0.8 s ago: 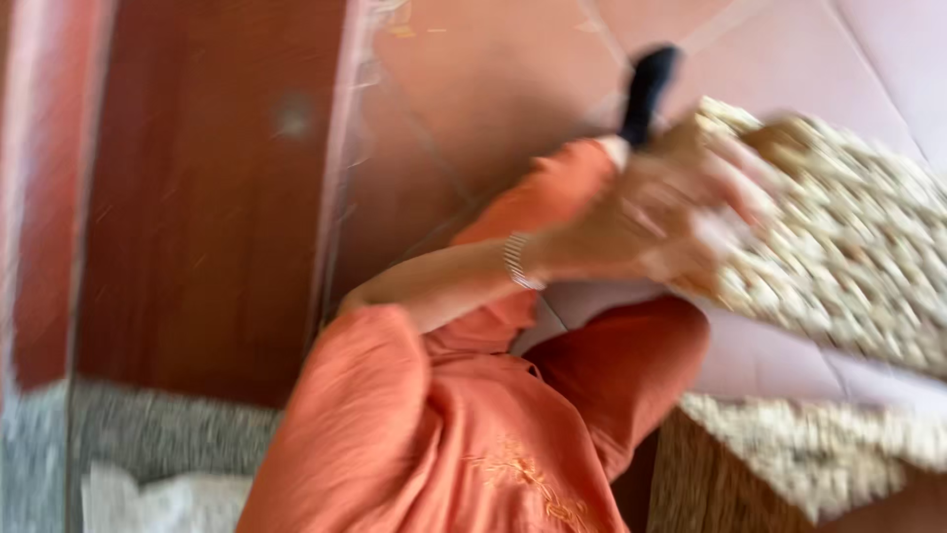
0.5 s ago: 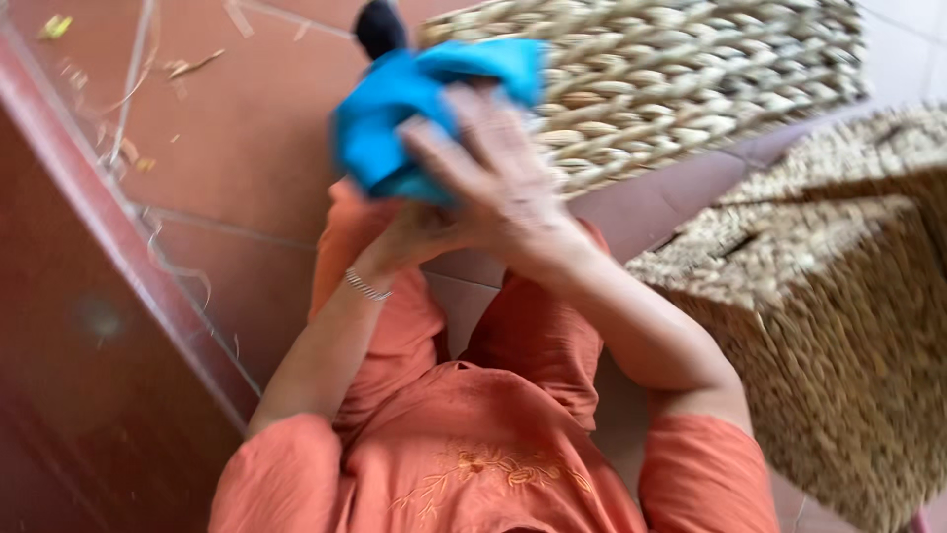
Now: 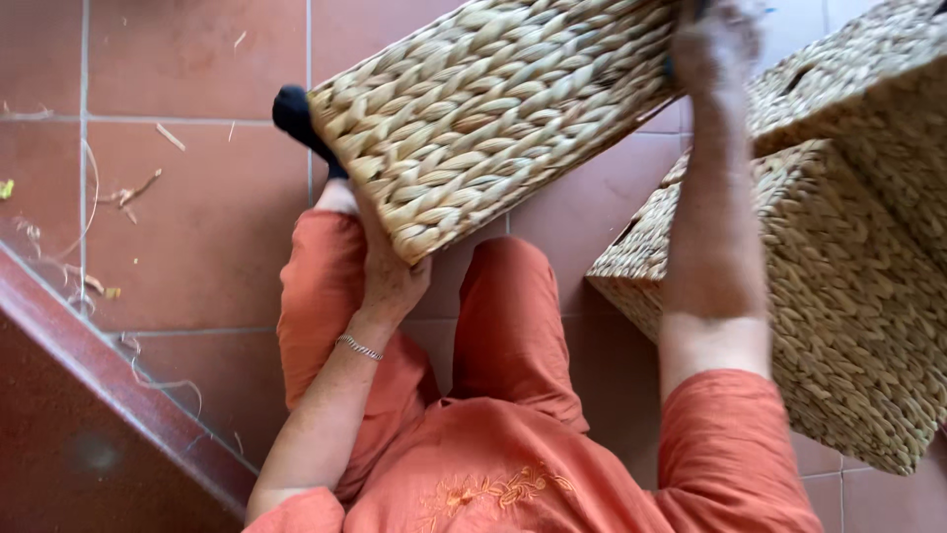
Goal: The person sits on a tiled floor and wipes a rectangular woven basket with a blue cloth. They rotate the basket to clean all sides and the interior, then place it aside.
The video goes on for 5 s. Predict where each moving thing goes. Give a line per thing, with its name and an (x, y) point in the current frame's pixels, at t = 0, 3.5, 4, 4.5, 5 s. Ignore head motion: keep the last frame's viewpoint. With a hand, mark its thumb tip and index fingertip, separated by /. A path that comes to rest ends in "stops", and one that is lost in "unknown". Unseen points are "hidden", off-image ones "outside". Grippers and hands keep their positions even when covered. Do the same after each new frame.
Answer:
blue cloth: hidden outside (612, 27) (686, 76) (618, 92)
rectangular woven basket: (496, 111) (452, 79) (463, 142) (476, 133) (398, 122)
left hand: (425, 240)/(377, 190) (404, 194)/(350, 159) (405, 248)/(389, 215) (414, 234)/(403, 210) (226, 135)/(229, 26)

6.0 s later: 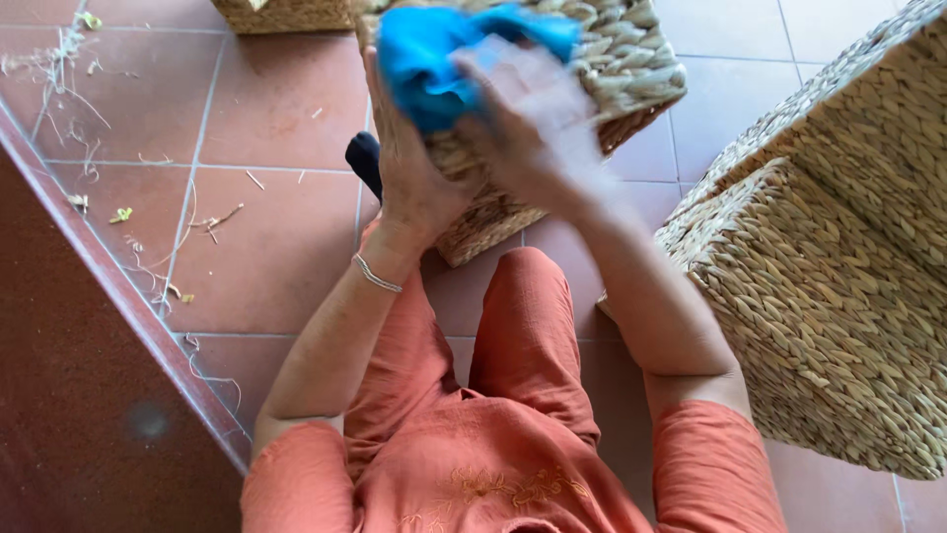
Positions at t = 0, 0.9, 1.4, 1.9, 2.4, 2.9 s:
blue cloth: (451, 56) (406, 44) (622, 56) outside (361, 48) outside
rectangular woven basket: (547, 96) (554, 88) (499, 96) (498, 75) (502, 69) (486, 75)
left hand: (468, 146)/(382, 63) (439, 144)/(373, 68) (456, 140)/(404, 72) (427, 132)/(389, 55) (411, 124)/(369, 70) (428, 120)/(386, 63)
right hand: (473, 109)/(475, 39) (422, 116)/(418, 46) outside (526, 4)/outside (393, 115)/(385, 42) (551, 1)/outside

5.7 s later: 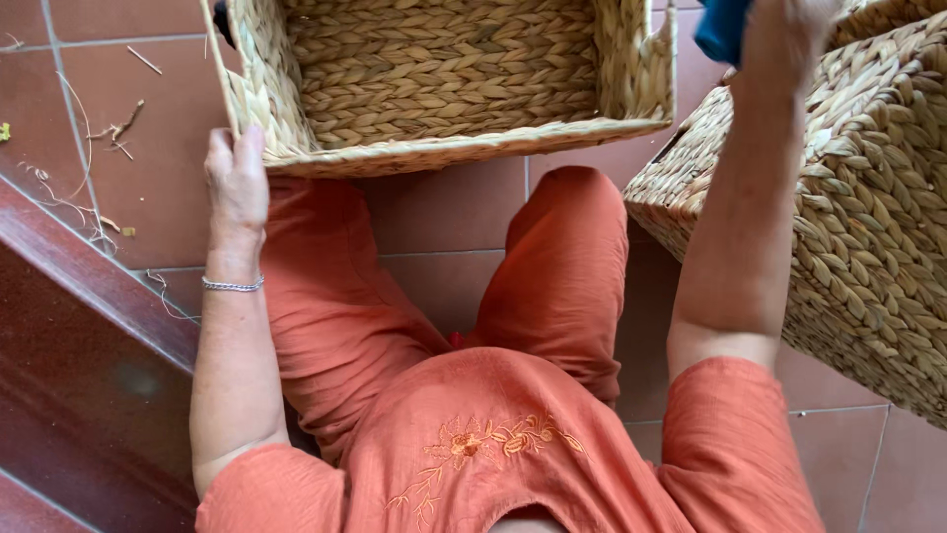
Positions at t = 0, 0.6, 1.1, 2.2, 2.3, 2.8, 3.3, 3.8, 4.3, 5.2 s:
blue cloth: (722, 30) (364, 181) (513, 104) (336, 141) (339, 94) outside outside outside outside outside
rectangular woven basket: (451, 74) (480, 77) (504, 68) (506, 25) (511, 18) outside outside outside (476, 6) (475, 2)
left hand: (254, 126)/(257, 127) (323, 158)/(313, 128) (327, 129)/(334, 106) (332, 137)/(331, 104) (337, 136)/(328, 102) (377, 147)/(334, 98) (373, 145)/(336, 93) (360, 157)/(334, 108) (363, 148)/(337, 102) (317, 27)/outside
right hand: outside (412, 215)/(371, 184) (497, 147)/(514, 96) (370, 187)/(340, 126) (370, 160)/(344, 93) outside outside outside outside outside

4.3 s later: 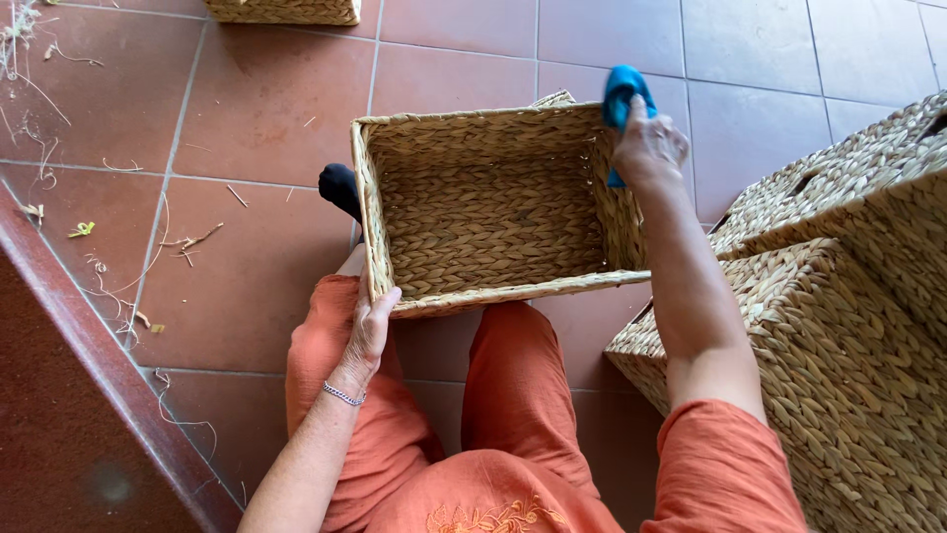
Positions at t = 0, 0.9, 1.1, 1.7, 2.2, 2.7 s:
blue cloth: (624, 101) (664, 159) (693, 155) (762, 181) (463, 133) (667, 45)
rectangular woven basket: (500, 207) (500, 205) (504, 192) (528, 168) (544, 141) (540, 146)
left hand: (395, 291)/(381, 255) (386, 204)/(377, 174) (389, 219)/(363, 168) (437, 271)/(371, 203) (433, 250)/(386, 210) (437, 244)/(390, 205)
right hand: (626, 134)/(643, 99) (659, 153)/(648, 158) (693, 147)/(678, 146) (756, 181)/(755, 176) (466, 180)/(462, 133) (651, 78)/(678, 39)

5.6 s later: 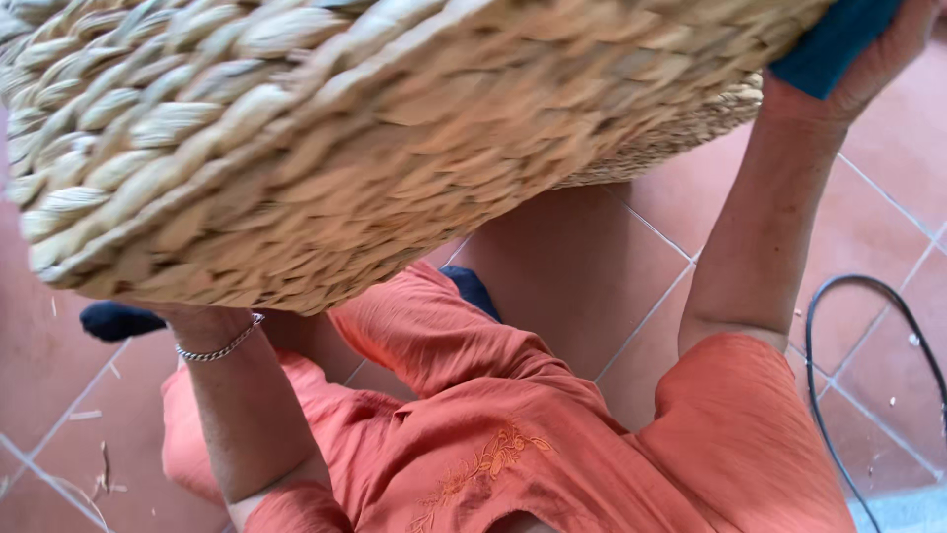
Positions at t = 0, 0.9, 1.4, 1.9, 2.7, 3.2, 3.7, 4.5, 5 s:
blue cloth: hidden hidden hidden (743, 164) (380, 155) (278, 89) (290, 92) (359, 121) (351, 122)
rectangular woven basket: (385, 126) (577, 100) (583, 102) (603, 106) (328, 111) stops
rectangular woven basket: (246, 209) (246, 209) (246, 209) (246, 209) (238, 237) (252, 209) (252, 215) (319, 231) (310, 230)
left hand: (72, 219)/(71, 131) (389, 73)/(416, 58) (406, 58)/(430, 37) (382, 91)/(399, 87) (217, 264)/(198, 294) (235, 259)/(218, 275) (260, 276)/(244, 284) (262, 251)/(255, 254) unknown

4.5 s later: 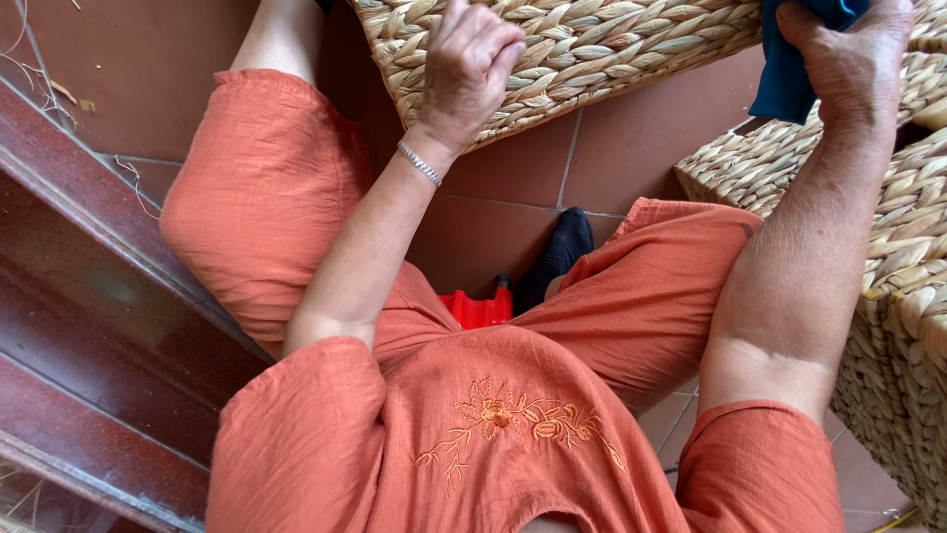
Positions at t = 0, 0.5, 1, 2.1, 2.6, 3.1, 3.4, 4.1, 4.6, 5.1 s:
blue cloth: (792, 56) (791, 54) hidden outside outside outside outside outside (380, 75) outside
rectangular woven basket: (570, 59) (573, 57) (577, 41) outside outside outside outside outside outside outside

